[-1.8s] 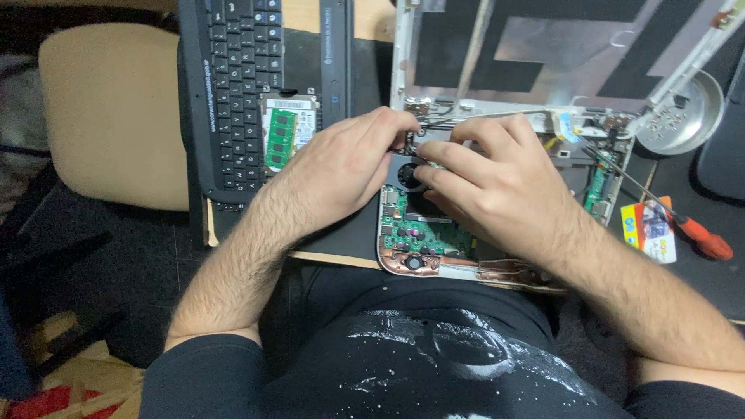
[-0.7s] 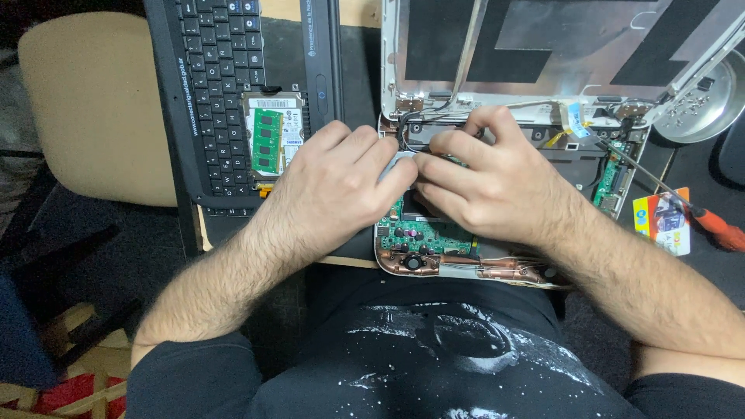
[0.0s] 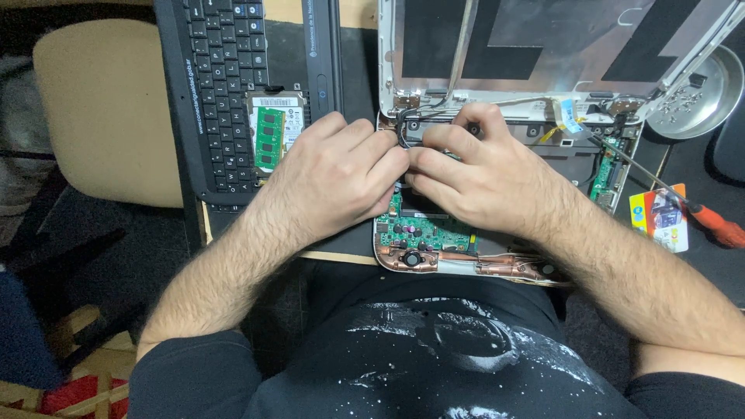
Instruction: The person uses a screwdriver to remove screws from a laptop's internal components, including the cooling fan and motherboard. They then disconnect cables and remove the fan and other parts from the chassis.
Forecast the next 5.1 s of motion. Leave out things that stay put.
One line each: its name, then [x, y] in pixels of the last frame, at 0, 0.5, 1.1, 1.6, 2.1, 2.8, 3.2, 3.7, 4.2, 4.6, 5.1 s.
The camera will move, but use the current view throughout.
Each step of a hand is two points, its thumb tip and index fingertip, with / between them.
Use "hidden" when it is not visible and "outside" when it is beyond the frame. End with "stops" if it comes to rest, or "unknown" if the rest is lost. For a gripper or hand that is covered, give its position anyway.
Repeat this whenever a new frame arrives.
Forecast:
small silver cooling fan: [402, 167] [400, 170] [399, 183] [410, 231] [415, 241] [411, 224] [422, 207] [416, 208] [376, 233] [214, 159] [220, 163]
left hand: [382, 166]/[380, 167] [388, 180]/[387, 152] [389, 197]/[388, 160] [402, 234]/[402, 220] [406, 242]/[405, 237] [406, 238]/[401, 241] [409, 226]/[404, 225] [406, 237]/[408, 236] [368, 261]/[342, 246] [219, 179]/[191, 181] [311, 208]/[295, 200]
right hand: [407, 168]/[414, 173] [406, 177]/[420, 173] [419, 189]/[419, 186] [418, 240]/[415, 229] [413, 248]/[407, 236] [414, 233]/[418, 233] [419, 228]/[428, 237] [419, 233]/[423, 239] [411, 264]/[385, 236] [414, 254]/[410, 227] [597, 218]/[601, 222]

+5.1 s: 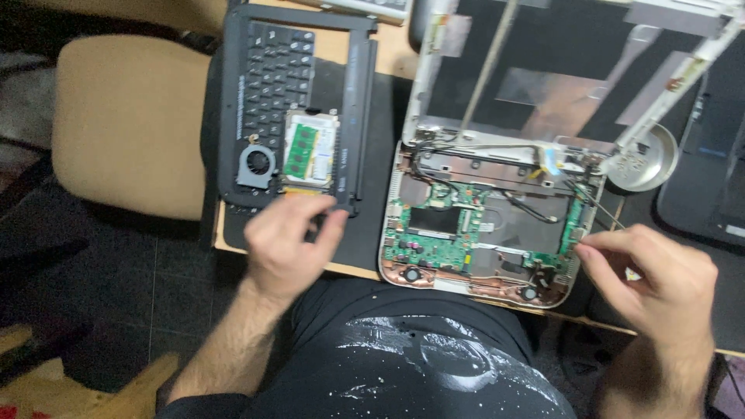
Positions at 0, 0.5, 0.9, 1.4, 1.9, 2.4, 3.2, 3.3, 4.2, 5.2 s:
orange-handled screwdriver: [623, 229] [623, 229] [623, 229] [637, 239] [671, 257] [610, 264] [605, 214] [600, 211] [583, 219] [583, 214]
left hand: [343, 211]/[331, 202] [389, 197]/[403, 189] [449, 194]/[443, 191] [451, 192]/[447, 191] [440, 186]/[443, 179] [432, 190]/[432, 187] [438, 190]/[437, 184] [438, 188]/[439, 184] [438, 184]/[440, 183] [436, 190]/[454, 181]
right hand: [581, 245]/[584, 247] [579, 275]/[583, 270] [607, 260]/[612, 263] [623, 245]/[640, 239] [661, 251]/[666, 254] [615, 277]/[634, 265] [569, 202]/[532, 213] [522, 214]/[541, 218] [486, 199]/[485, 199] [479, 213]/[477, 205]

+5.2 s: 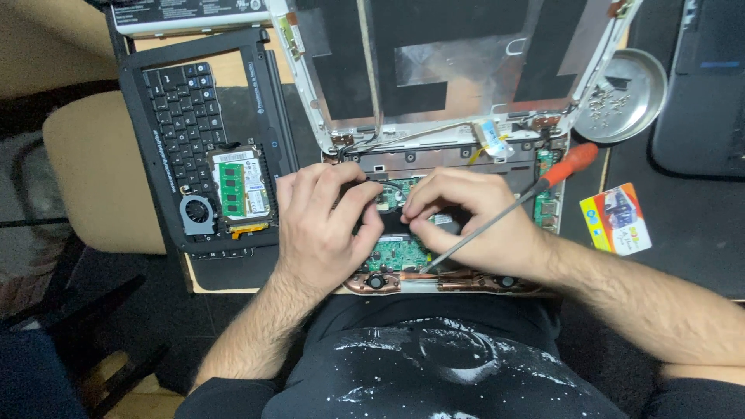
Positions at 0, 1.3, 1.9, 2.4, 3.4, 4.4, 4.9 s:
orange-handled screwdriver: [525, 198] [524, 190] [503, 194] [500, 188] [618, 232] [520, 250] [515, 244]
left hand: [364, 201]/[378, 188] [373, 203]/[372, 195] [372, 198]/[371, 198] [372, 197]/[370, 197] [364, 212]/[357, 195] [360, 213]/[359, 213] [363, 213]/[360, 217]
right hand: [412, 218]/[406, 211] [412, 201]/[416, 195] [409, 197]/[419, 196] [404, 197]/[414, 198] [467, 235]/[500, 245] [404, 234]/[411, 238] [405, 214]/[419, 222]

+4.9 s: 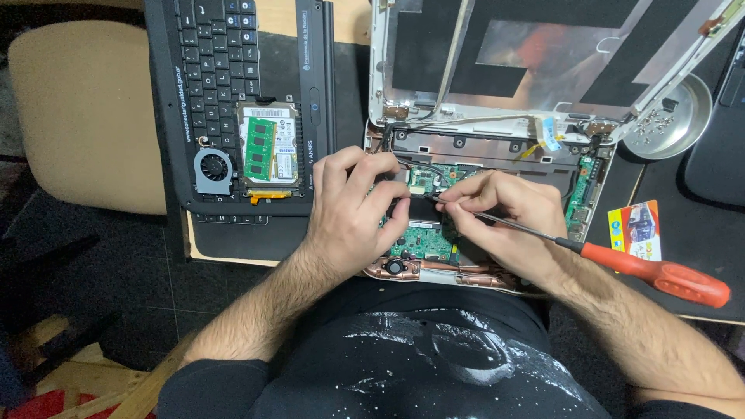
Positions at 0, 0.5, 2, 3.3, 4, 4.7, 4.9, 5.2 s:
orange-handled screwdriver: [567, 244] [565, 238] [631, 253] [594, 275] [571, 292] [568, 285] [555, 306] [529, 319]
left hand: [401, 196]/[400, 199] [402, 195]/[401, 196] [416, 205]/[409, 207] [466, 193]/[453, 190] [451, 177]/[453, 177] [447, 182]/[454, 185] [452, 188]/[453, 188] [457, 185]/[452, 186]
right hand: [450, 202]/[465, 212] [446, 198]/[464, 209] [499, 203]/[515, 215] [490, 207]/[504, 224] [484, 213]/[499, 232] [485, 210]/[501, 229] [481, 215]/[496, 235] [477, 221]/[489, 234]

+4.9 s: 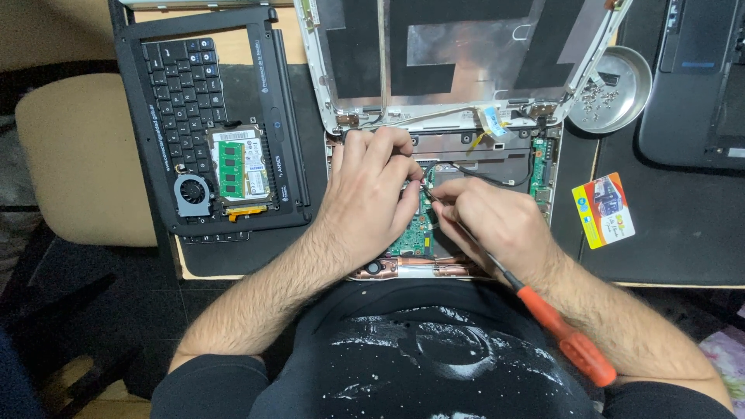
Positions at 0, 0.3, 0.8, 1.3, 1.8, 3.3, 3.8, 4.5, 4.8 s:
orange-handled screwdriver: [514, 283] [492, 299] [532, 259] [489, 303] [530, 263] [530, 260] [499, 299] [502, 296] [537, 245]
right hand: [438, 204]/[453, 222] [433, 211]/[448, 222] [441, 199]/[459, 215] [431, 212]/[443, 223] [441, 200]/[460, 218] [443, 198]/[461, 216] [438, 211]/[449, 222] [442, 210]/[451, 222] [446, 196]/[463, 209]

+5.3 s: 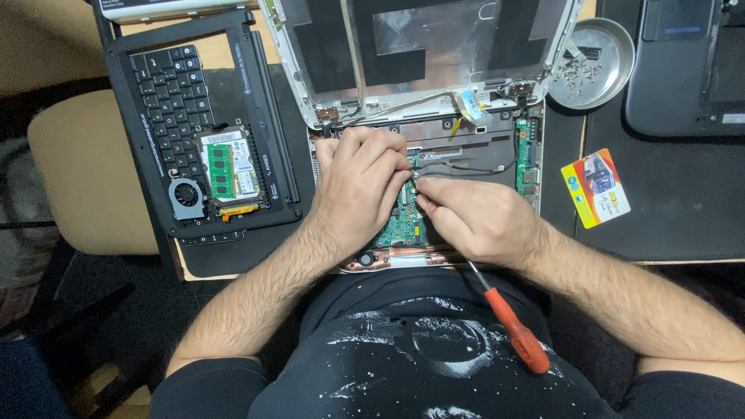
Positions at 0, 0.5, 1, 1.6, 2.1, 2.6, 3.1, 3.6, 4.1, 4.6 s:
orange-handled screwdriver: [482, 283] [514, 265] [526, 235] [515, 247] [499, 272] [485, 281] [600, 288] [630, 280] [631, 180] [511, 130]
left hand: [409, 166]/[403, 172] [392, 180]/[396, 170] [398, 171]/[393, 171] [395, 174]/[399, 171] [402, 169]/[401, 171] [406, 168]/[403, 170] [395, 156]/[402, 141] [346, 199]/[337, 209] [381, 239]/[367, 237] [427, 270]/[409, 231]
right hand: [420, 203]/[419, 201] [425, 194]/[446, 210] [427, 185]/[444, 200] [429, 187]/[444, 202] [423, 194]/[438, 204] [420, 207]/[433, 212] [481, 214]/[500, 230] [508, 220]/[528, 225] [512, 204]/[534, 204] [432, 195]/[444, 188]

